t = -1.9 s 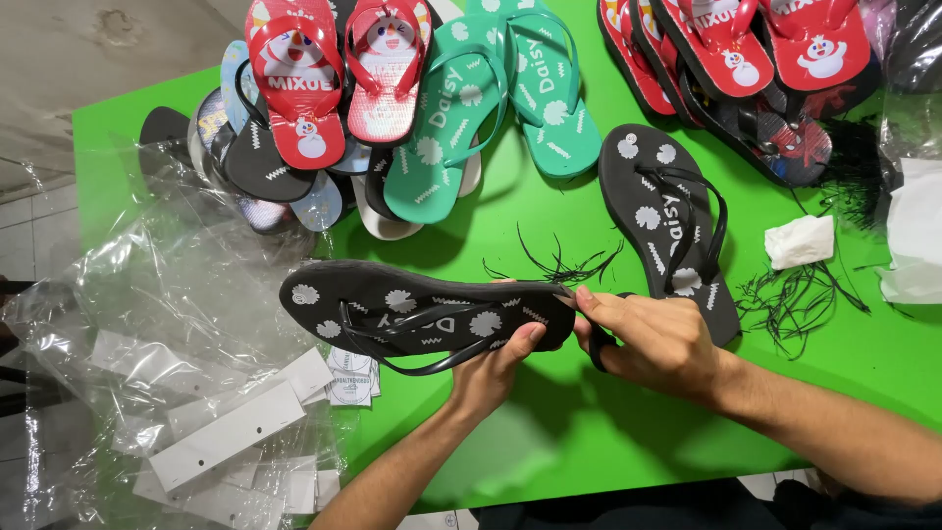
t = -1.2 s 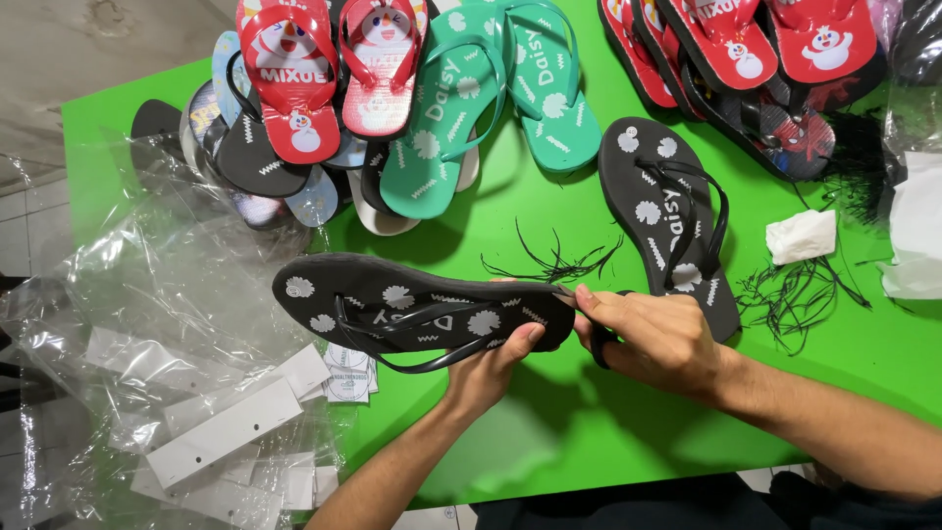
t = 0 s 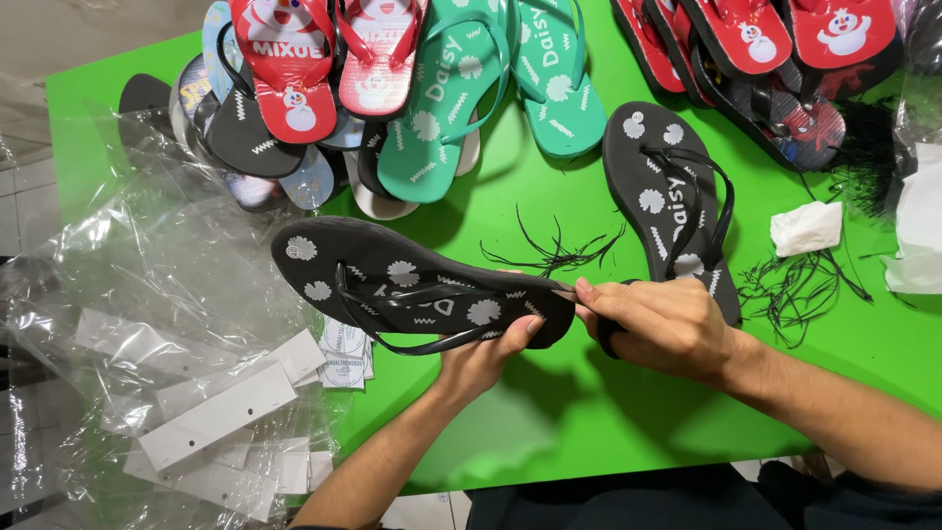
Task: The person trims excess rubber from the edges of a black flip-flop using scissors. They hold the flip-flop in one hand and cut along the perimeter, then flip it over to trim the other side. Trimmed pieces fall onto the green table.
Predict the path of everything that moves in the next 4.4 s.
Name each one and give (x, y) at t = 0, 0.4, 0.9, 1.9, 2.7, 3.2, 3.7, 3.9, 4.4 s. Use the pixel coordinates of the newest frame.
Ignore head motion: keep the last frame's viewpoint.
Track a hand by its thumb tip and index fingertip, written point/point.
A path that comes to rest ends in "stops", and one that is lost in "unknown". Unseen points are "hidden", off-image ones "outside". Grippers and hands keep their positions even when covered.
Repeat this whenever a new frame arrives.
black Daisy flip-flop: (421, 287) (422, 285) (428, 278) (431, 275) (437, 271) (441, 265) stops
left hand: (543, 309)/(526, 287) (551, 313)/(533, 290) (550, 311)/(531, 291) (552, 313)/(540, 290) (547, 323)/(535, 291) (550, 324)/(539, 291) (550, 322)/(539, 293) (553, 324)/(543, 294) (555, 327)/(544, 299)

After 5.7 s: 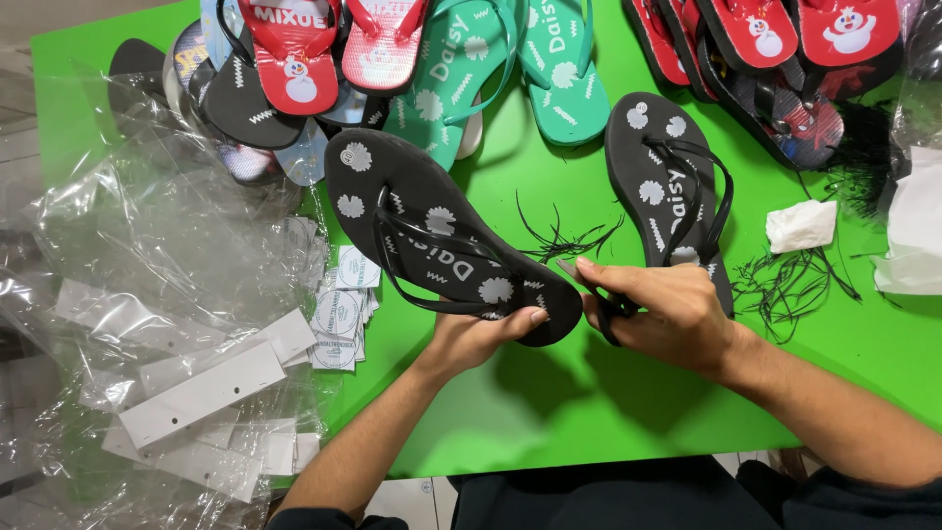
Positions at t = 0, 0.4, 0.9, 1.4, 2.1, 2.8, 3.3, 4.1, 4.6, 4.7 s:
black Daisy flip-flop: (443, 243) (444, 241) (459, 237) (460, 227) (451, 242) (426, 250) (422, 246) (429, 239) (459, 246) (461, 247)
black-handled scissors: (598, 296) (613, 288) (612, 285) (618, 275) (618, 294) (592, 304) (588, 296) (581, 299) (583, 291) (582, 291)
left hand: (546, 314)/(535, 280) (552, 312)/(536, 280) (530, 303)/(533, 275) (560, 322)/(551, 267) (585, 336)/(558, 275) (551, 303)/(542, 284) (535, 298)/(526, 283) (533, 291)/(518, 278) (552, 319)/(550, 263) (551, 319)/(551, 263)
right hand: (587, 290)/(580, 271) (584, 291)/(589, 248) (582, 300)/(590, 246) (586, 288)/(602, 238) (582, 300)/(599, 257) (576, 307)/(584, 290) (585, 292)/(588, 287) (575, 297)/(579, 289) (565, 305)/(575, 272) (563, 307)/(576, 271)

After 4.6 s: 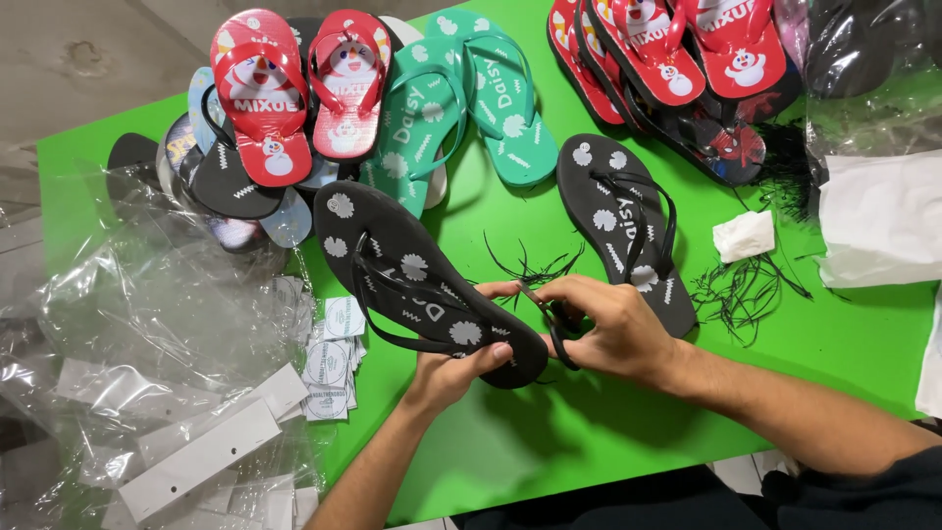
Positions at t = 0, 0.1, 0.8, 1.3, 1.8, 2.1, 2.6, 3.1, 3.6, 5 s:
black Daisy flip-flop: (425, 287) (428, 288) (444, 287) (444, 288) (444, 290) (444, 290) (438, 291) (404, 280) (381, 274) (388, 282)
black-handled scissors: (548, 317) (547, 316) (563, 342) (564, 345) (560, 351) (556, 353) (545, 363) (537, 330) (535, 328) (542, 341)
left hand: (517, 344)/(511, 293) (516, 345)/(512, 293) (517, 356)/(516, 332) (516, 358)/(513, 338) (517, 368)/(504, 346) (522, 371)/(508, 346) (508, 373)/(508, 352) (495, 366)/(518, 339) (476, 323)/(462, 303) (491, 325)/(472, 327)
right hand: (533, 331)/(538, 299) (532, 333)/(539, 298) (530, 363)/(548, 344) (533, 369)/(542, 347) (528, 369)/(541, 349) (525, 376)/(542, 354) (526, 379)/(524, 343) (533, 354)/(518, 316) (540, 346)/(530, 311) (553, 360)/(542, 335)

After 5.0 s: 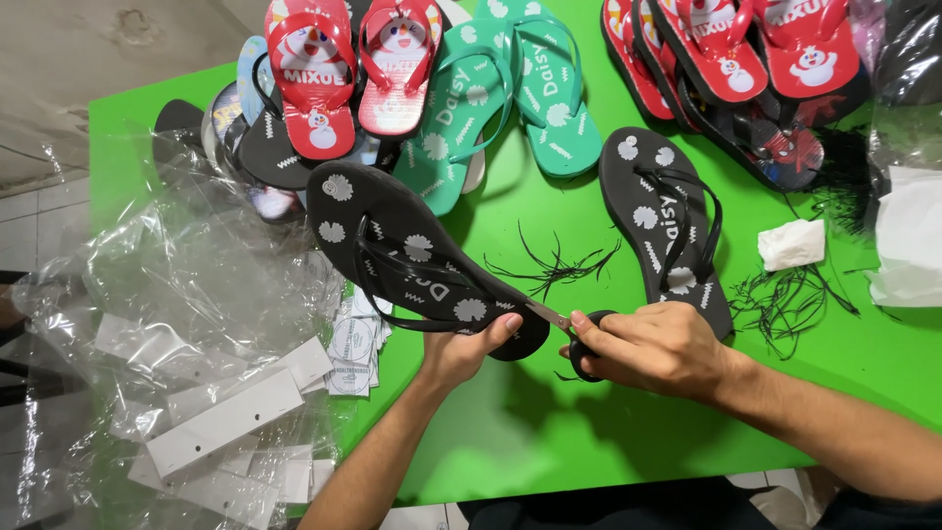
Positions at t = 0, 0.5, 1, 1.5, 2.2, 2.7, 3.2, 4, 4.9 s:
black Daisy flip-flop: (422, 262) (431, 268) (429, 261) (431, 274) (435, 271) (443, 271) stops
left hand: (523, 313)/(501, 313) (529, 326)/(506, 322) (525, 324)/(505, 313) (533, 336)/(519, 328) (530, 335)/(519, 330) (536, 339)/(520, 343) (534, 335)/(508, 333) (538, 335)/(517, 333) (537, 329)/(514, 326)

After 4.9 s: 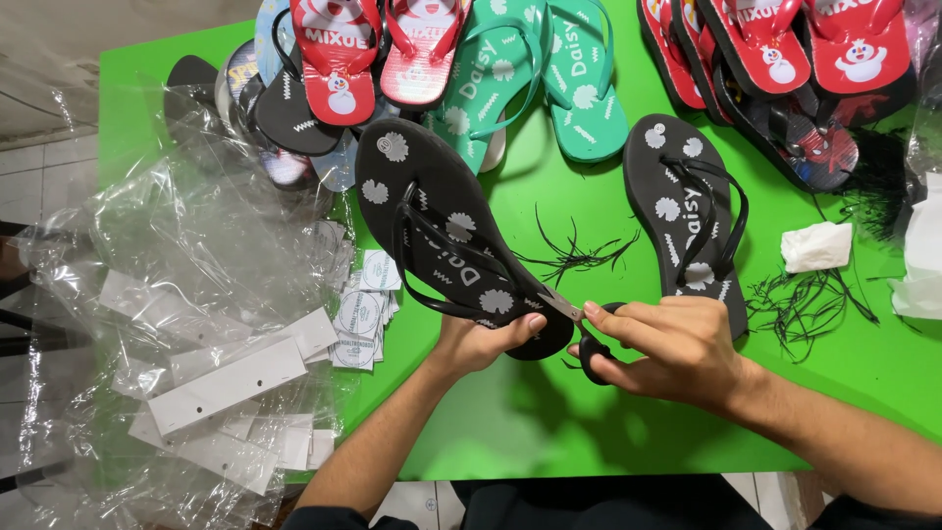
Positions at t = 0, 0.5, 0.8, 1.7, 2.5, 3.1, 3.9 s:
black Daisy flip-flop: (458, 241) (462, 246) (459, 234) (463, 278) (462, 270) (501, 212) (472, 208)
black-handled scissors: (583, 324) (583, 324) (594, 317) (602, 343) (600, 339) (624, 319) (597, 296)
left hand: (551, 314)/(527, 309) (554, 324)/(529, 317) (548, 316)/(529, 300) (554, 330)/(502, 241) (561, 329)/(527, 251) (542, 294)/(522, 260) (506, 278)/(487, 270)
right hand: (592, 343)/(586, 311) (598, 344)/(592, 321) (599, 330)/(590, 305) (622, 338)/(594, 339) (618, 342)/(596, 339) (600, 326)/(622, 294) (591, 312)/(591, 278)

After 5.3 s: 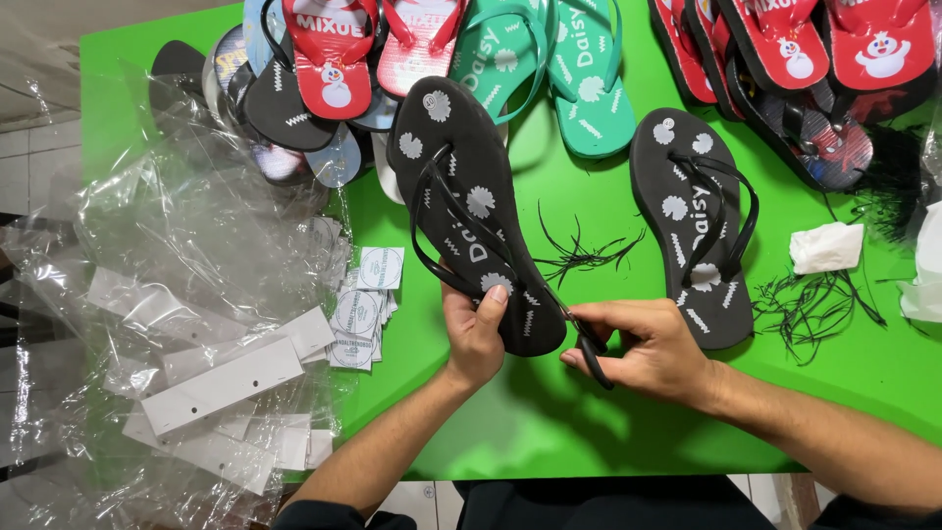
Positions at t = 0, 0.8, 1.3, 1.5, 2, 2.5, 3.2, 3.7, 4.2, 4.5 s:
black Daisy flip-flop: (475, 219) (477, 219) (481, 218) (478, 220) (475, 219) (492, 218) (493, 251) (483, 287) (472, 294) (467, 295)
black-handled scissors: (583, 337) (590, 331) (585, 327) (589, 328) (587, 333) (617, 312) (655, 282) (646, 261) stops
left hand: (498, 288)/(479, 249) (496, 286)/(487, 265) (499, 286)/(487, 263) (499, 289)/(488, 268) (498, 286)/(488, 261) (510, 284)/(507, 251) (558, 343)/(563, 258) (572, 370)/(545, 271) (570, 349)/(529, 255) (555, 333)/(512, 244)
right hand: (570, 348)/(565, 313) (573, 349)/(571, 316) (574, 339)/(571, 316) (571, 344)/(569, 317) (572, 344)/(570, 324) (581, 339)/(589, 293) (614, 309)/(623, 266) (617, 285)/(620, 249) (612, 301)/(615, 262) (615, 295)/(617, 258)

